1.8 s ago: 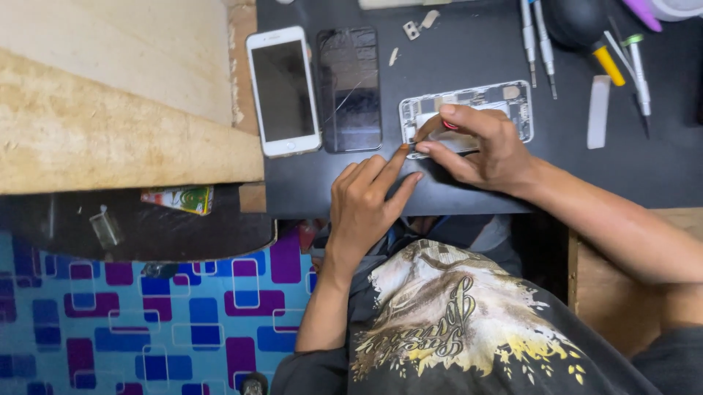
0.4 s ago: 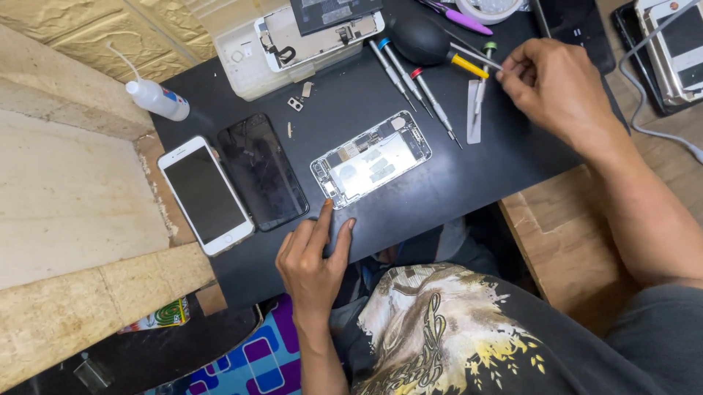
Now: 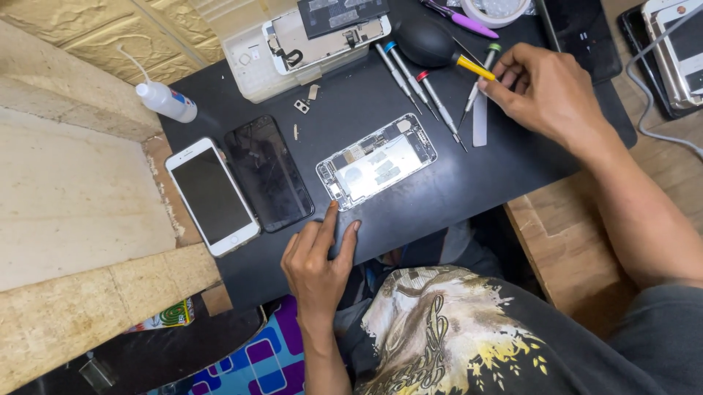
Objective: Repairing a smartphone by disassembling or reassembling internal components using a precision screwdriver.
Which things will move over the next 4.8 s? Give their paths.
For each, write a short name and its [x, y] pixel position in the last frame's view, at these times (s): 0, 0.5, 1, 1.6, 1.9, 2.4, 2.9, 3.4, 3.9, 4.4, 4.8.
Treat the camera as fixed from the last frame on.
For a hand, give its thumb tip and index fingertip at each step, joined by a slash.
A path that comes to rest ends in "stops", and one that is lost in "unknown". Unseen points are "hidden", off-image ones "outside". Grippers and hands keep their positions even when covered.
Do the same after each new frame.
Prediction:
green-capped precision screwdriver: [476, 88] [476, 88] [496, 54] [300, 108] [248, 121] stops
right hand: [484, 88]/[497, 82] [463, 84]/[497, 76] [506, 78]/[511, 51] [343, 98]/[361, 39] [291, 110]/[293, 70] stops

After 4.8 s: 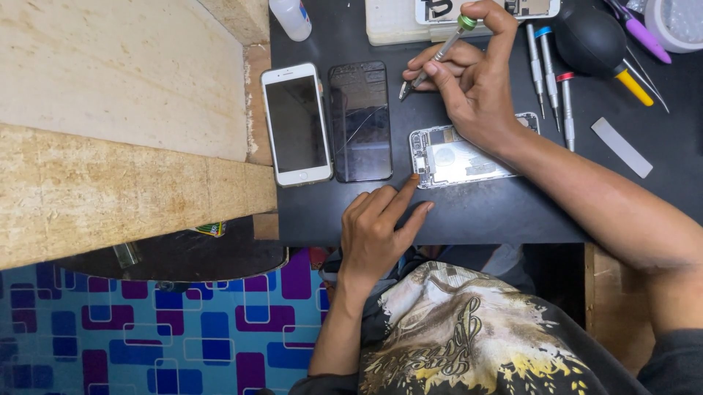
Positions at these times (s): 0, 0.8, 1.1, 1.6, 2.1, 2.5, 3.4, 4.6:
green-capped precision screwdriver: [438, 56] [453, 56] [456, 84] [474, 141] [473, 141] [474, 141] [474, 142] [473, 156]
left hand: [430, 203]/[416, 177] [430, 203]/[418, 178] [430, 203]/[418, 178] [430, 201]/[418, 176] [430, 202]/[418, 176] [431, 201]/[418, 177] [437, 203]/[430, 182] [435, 206]/[425, 182]
right hand: [428, 66]/[461, 20] [445, 61]/outside [445, 94]/[482, 37] [468, 145]/[499, 110] [467, 147]/[496, 112] [467, 149]/[497, 115] [467, 149]/[499, 116] [462, 165]/[500, 136]

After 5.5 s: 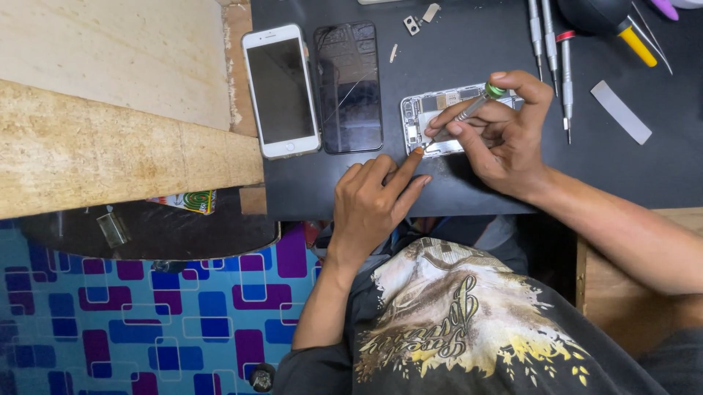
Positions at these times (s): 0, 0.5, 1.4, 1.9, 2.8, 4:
green-capped precision screwdriver: [464, 115] [467, 105] [472, 109] [474, 105] [472, 111] [467, 128]
left hand: [428, 176]/[421, 150] [427, 178]/[418, 152] [426, 167]/[424, 146] [419, 157]/[422, 151] [420, 158]/[421, 150] [415, 162]/[413, 151]
right hand: [456, 125]/[490, 91] [454, 113]/[492, 74] [462, 110]/[505, 75] [463, 107]/[510, 71] [461, 115]/[506, 77] [450, 139]/[494, 106]

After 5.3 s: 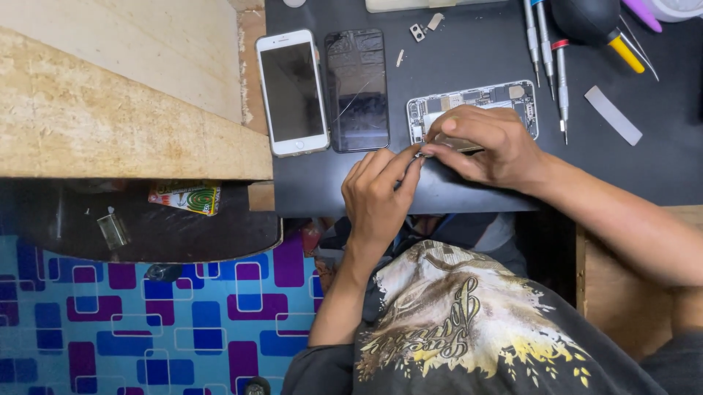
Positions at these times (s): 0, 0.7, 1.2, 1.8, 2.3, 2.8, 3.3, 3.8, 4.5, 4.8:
green-capped precision screwdriver: [444, 139] [466, 143] [603, 59] [606, 63] [632, 73] stops
two-hole metal bracket: [417, 33] [417, 33] [417, 33] [417, 33] [417, 33] [415, 47] [421, 52] stops
right hand: [430, 147]/[443, 125] [426, 150]/[439, 124] [588, 75]/[584, 46] [602, 93]/[592, 71] [454, 70]/[445, 42] [423, 54]/[418, 32] [434, 65]/[426, 36] [400, 72]/[405, 44] [395, 68]/[407, 50] [394, 68]/[403, 53]

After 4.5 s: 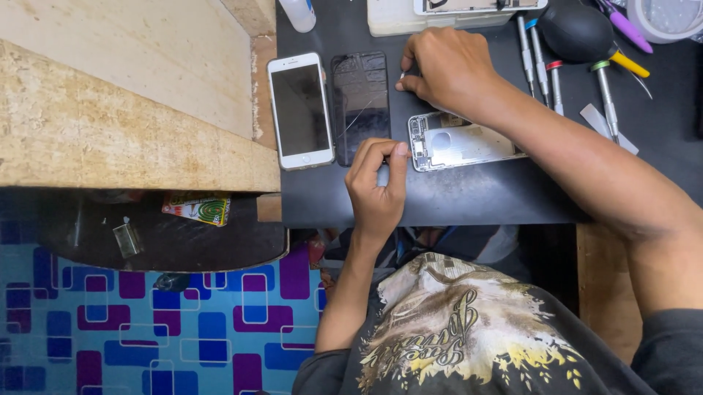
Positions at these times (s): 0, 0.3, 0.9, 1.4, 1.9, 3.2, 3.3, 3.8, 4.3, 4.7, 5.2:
blue-capped precision screwdriver: [540, 66] [540, 66] [540, 66] [540, 66] [540, 66] [540, 66] [540, 66] [540, 66] [567, 24] outside outside
thin small metal bracket: [402, 77] [401, 77] [391, 83] [428, 153] [427, 153] hidden hidden hidden hidden hidden hidden
left hand: [401, 146]/[407, 156] [401, 148]/[407, 156] [401, 147]/[407, 158] [412, 154]/[415, 154] [410, 154]/[415, 153] [429, 163]/[434, 153] stops
right hand: [399, 85]/[411, 69] [399, 85]/[407, 72] [394, 88]/[398, 84] [431, 158]/[429, 154] [433, 156]/[432, 155] [568, 128]/[567, 117] [593, 111]/[592, 103] [564, 88]/[561, 79] [540, 59]/[563, 63] [553, 30]/[559, 42] [430, 46]/outside

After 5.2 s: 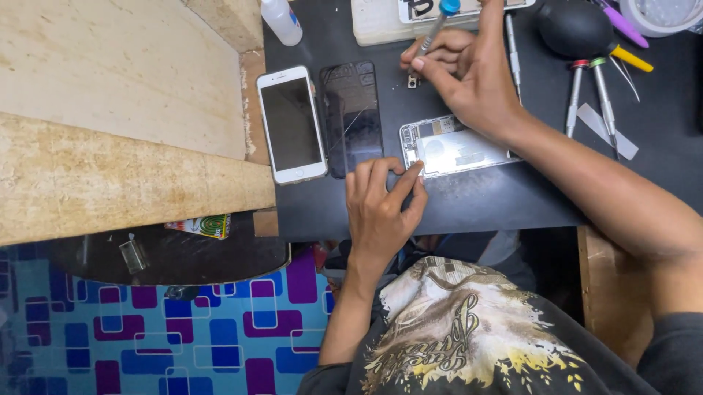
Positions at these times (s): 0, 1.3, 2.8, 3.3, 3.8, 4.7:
blue-capped precision screwdriver: [432, 36] [427, 46] [453, 142] [441, 159] [434, 156] [433, 162]
left hand: [415, 175]/[421, 166] [412, 177]/[419, 165] [405, 183]/[422, 161] stops
right hand: [414, 61]/outside [414, 64]/[444, 8] [440, 162]/[466, 112] [421, 172]/[428, 134] [420, 170]/[422, 134] [421, 171]/[422, 146]

